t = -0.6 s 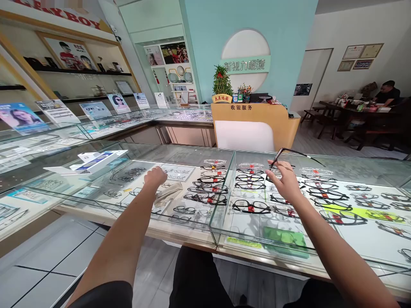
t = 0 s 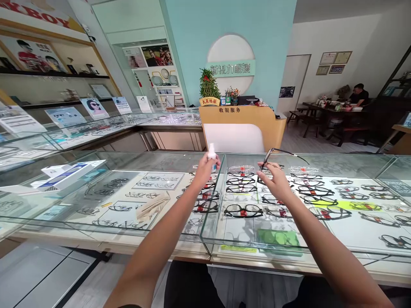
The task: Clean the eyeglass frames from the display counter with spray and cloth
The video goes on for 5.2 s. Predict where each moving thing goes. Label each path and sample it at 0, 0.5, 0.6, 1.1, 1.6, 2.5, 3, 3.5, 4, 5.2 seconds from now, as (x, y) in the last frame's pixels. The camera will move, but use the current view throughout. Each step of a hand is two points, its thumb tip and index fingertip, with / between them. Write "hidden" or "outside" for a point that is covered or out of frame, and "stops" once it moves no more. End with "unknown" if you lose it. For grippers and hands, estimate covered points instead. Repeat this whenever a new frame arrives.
black-framed eyeglasses: (270, 161) (264, 163) (263, 164) (260, 164) (258, 167) (248, 175) stops
small white spray bottle: (211, 154) (231, 162) (231, 163) (232, 163) (231, 165) (231, 173) stops
left hand: (217, 159)/(217, 158) (237, 169)/(236, 164) (238, 169)/(236, 164) (238, 170)/(237, 166) (239, 172)/(236, 168) (232, 163)/(237, 175) (233, 164)/(238, 175) (234, 164)/(237, 175) (234, 164)/(237, 175) (232, 161)/(238, 174)
right hand: (258, 172)/(257, 165) (255, 174)/(252, 169) (254, 174)/(251, 170) (253, 176)/(249, 171) (252, 177)/(249, 175) (247, 183)/(239, 181) stops

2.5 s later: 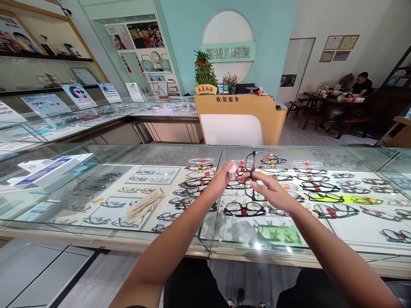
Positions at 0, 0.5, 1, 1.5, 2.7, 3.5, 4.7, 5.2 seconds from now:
black-framed eyeglasses: (251, 173) (251, 173) (250, 173) (250, 173) (249, 175) (247, 177) (270, 162) (273, 164)
small white spray bottle: (232, 171) (232, 171) (232, 171) (232, 171) (233, 172) (234, 170) (202, 160) hidden
left hand: (232, 160)/(238, 172) (234, 161)/(239, 172) (234, 161)/(238, 172) (235, 161)/(238, 172) (232, 157)/(239, 172) (237, 163)/(238, 174) (198, 151)/(208, 160) unknown
right hand: (250, 183)/(240, 180) (249, 183)/(240, 180) (249, 183)/(241, 181) (249, 183)/(240, 181) (249, 184)/(239, 183) (247, 187)/(237, 183) (263, 169)/(252, 163) (266, 169)/(255, 164)

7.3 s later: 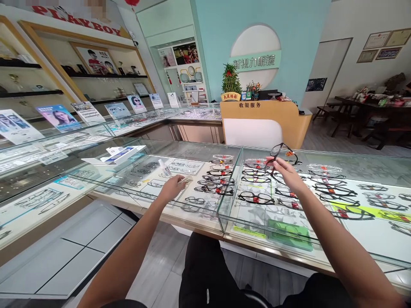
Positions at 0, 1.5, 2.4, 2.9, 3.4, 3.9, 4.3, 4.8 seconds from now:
black-framed eyeglasses: (280, 159) (281, 157) (272, 132) (262, 126) (262, 127) (263, 130) stops
beige cleaning cloth: (183, 182) (252, 153) (252, 134) (251, 124) (253, 123) (256, 127) stops
left hand: (187, 184)/(185, 181) (254, 139)/(247, 146) (252, 116)/(248, 124) (251, 114)/(248, 122) (255, 112)/(253, 124) (262, 119)/(259, 128) (264, 121)/(261, 127) (265, 125)/(259, 129)
right hand: (273, 161)/(265, 159) (275, 159)/(267, 157) (272, 133)/(262, 138) (261, 125)/(252, 133) (260, 127)/(251, 135) (262, 131)/(253, 140) stops

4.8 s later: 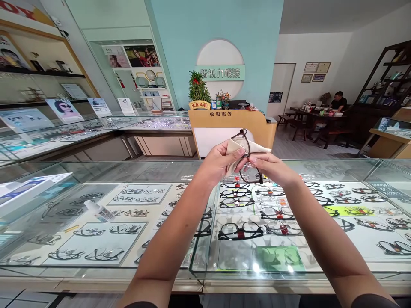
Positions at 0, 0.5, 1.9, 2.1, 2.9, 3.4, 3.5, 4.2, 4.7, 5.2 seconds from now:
black-framed eyeglasses: (247, 157) (252, 159) (254, 160) (257, 157) (254, 158) (252, 158) (252, 158) (262, 140) stops
beige cleaning cloth: (238, 154) (238, 159) (239, 160) (240, 158) (240, 159) (241, 160) (241, 160) (246, 161) (251, 167) (257, 164)
left hand: (250, 150)/(241, 153) (244, 141)/(241, 156) (250, 148)/(242, 152) (246, 144)/(243, 152) (243, 140)/(244, 150) (254, 153)/(246, 153) (252, 148)/(246, 154) (246, 145)/(244, 157) (253, 147)/(253, 162) (264, 157)/(259, 162)
right hand: (248, 159)/(236, 170) (251, 163)/(245, 177) (250, 160)/(247, 179) (255, 154)/(251, 173) (252, 157)/(249, 175) (251, 158)/(251, 177) (249, 159)/(249, 179) (268, 136)/(251, 146) (267, 135)/(250, 147) (270, 133)/(252, 144)

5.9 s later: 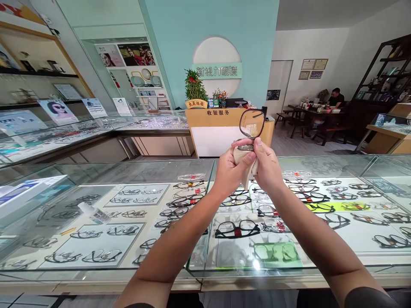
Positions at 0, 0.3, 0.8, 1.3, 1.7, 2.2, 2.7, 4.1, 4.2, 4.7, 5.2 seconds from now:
black-framed eyeglasses: (251, 139) (252, 139) (250, 139) (253, 139) (250, 139) (252, 139) (257, 135) (258, 152) (255, 148) (246, 139) (246, 137)
beige cleaning cloth: (245, 162) (248, 163) (246, 161) (246, 162) (246, 160) (247, 161) (239, 161) (219, 152) (216, 149) (209, 146) (211, 146)
left hand: (258, 152)/(252, 152) (248, 147)/(252, 154) (259, 156)/(253, 147) (256, 156)/(256, 154) (246, 147)/(247, 155) (259, 155)/(253, 149) (238, 140)/(238, 156) (247, 166)/(235, 134) (245, 160)/(230, 131) (239, 154)/(218, 126) (238, 149)/(216, 124)
right hand: (255, 137)/(234, 145) (256, 137)/(236, 145) (256, 136)/(237, 145) (260, 134)/(240, 142) (254, 138)/(232, 145) (256, 137)/(236, 141) (262, 134)/(244, 137) (274, 134)/(265, 150) (280, 130)/(269, 142) (263, 156)/(268, 129) (262, 155)/(271, 126)

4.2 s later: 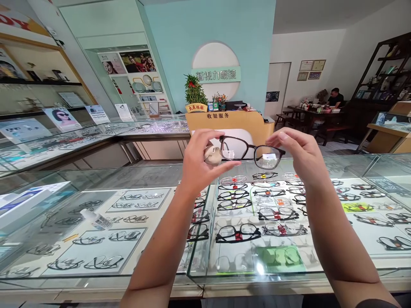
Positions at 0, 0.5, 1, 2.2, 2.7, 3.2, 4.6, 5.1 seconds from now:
black-framed eyeglasses: (252, 152) (243, 144) (243, 142) stops
left hand: (242, 165)/(227, 136) (237, 159)/(215, 131) (236, 154)/(214, 130) (236, 150)/(216, 128) (239, 152)/(217, 131) (241, 153)/(218, 132) (236, 151)/(216, 129) (238, 151)/(217, 130)
right hand: (276, 134)/(266, 146) (260, 161)/(265, 133) (259, 159)/(267, 130) (260, 154)/(268, 129) (260, 153)/(268, 131) (259, 153)/(268, 134) (257, 153)/(268, 147) (256, 152)/(268, 146)

